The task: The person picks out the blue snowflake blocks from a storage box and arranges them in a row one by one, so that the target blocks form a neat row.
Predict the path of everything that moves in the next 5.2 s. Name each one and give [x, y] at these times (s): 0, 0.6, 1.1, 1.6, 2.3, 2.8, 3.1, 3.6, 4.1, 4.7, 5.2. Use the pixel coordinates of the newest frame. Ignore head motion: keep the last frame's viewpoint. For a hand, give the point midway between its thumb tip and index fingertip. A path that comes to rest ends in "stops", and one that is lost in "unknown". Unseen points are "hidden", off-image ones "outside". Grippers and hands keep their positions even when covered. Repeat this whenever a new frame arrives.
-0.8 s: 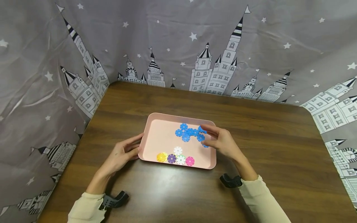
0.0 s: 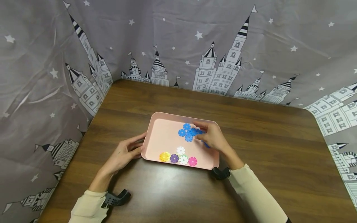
blue snowflake block: [193, 132] [193, 132] [194, 131] [211, 129] [231, 137] [230, 139] stops
right hand: [187, 129] [185, 131] [185, 131] [203, 128] [223, 136] [222, 137] [222, 138] [220, 130] [206, 126] [189, 128] [184, 132]

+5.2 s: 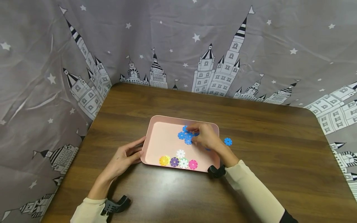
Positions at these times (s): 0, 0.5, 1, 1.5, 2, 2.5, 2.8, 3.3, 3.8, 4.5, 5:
blue snowflake block: [189, 141] [189, 141] [189, 141] [188, 141] [188, 141] [188, 141] [188, 141] [188, 141] [200, 137] [232, 137] [240, 142]
right hand: [182, 134] [180, 141] [181, 140] [180, 140] [179, 140] [179, 140] [179, 139] [181, 139] [194, 137] [225, 136] [233, 141]

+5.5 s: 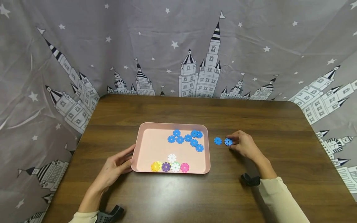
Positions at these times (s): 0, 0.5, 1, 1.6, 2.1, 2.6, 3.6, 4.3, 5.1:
right hand: [222, 142] [221, 142] [221, 142] [220, 141] [209, 134] [189, 133] [165, 139] [163, 139] [162, 140]

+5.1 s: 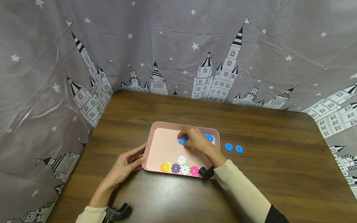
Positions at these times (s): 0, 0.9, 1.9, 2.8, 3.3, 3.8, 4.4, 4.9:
blue snowflake block: [182, 141] [182, 142] [213, 134] [251, 148] stops
right hand: [174, 140] [175, 142] [205, 133] [244, 147] [242, 148] [242, 147] [242, 148] [232, 140]

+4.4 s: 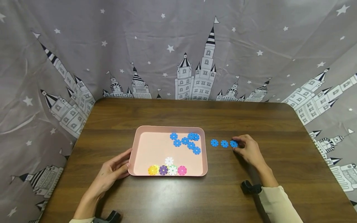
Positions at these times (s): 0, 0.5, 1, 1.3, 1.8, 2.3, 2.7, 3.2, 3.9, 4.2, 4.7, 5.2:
blue snowflake block: [177, 143] [177, 143] [177, 143] [177, 143] [177, 143] [177, 143] [177, 143] [176, 143] [177, 144] [177, 143] [190, 139] [217, 136]
right hand: [227, 143] [216, 137] [195, 135] [182, 137] [171, 143] [169, 142] [169, 142] [169, 142] [169, 144] [170, 143] [183, 138] [210, 136]

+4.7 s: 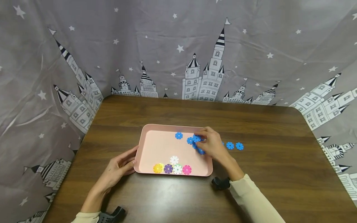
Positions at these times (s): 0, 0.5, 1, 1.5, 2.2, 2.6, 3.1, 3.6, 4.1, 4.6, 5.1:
blue snowflake block: [196, 139] [224, 137] [246, 143] [249, 145] stops
right hand: [189, 138] [216, 137] [239, 142] [242, 144] [242, 145] [241, 144] [223, 135] [202, 134] [193, 133] [190, 134] [189, 136]

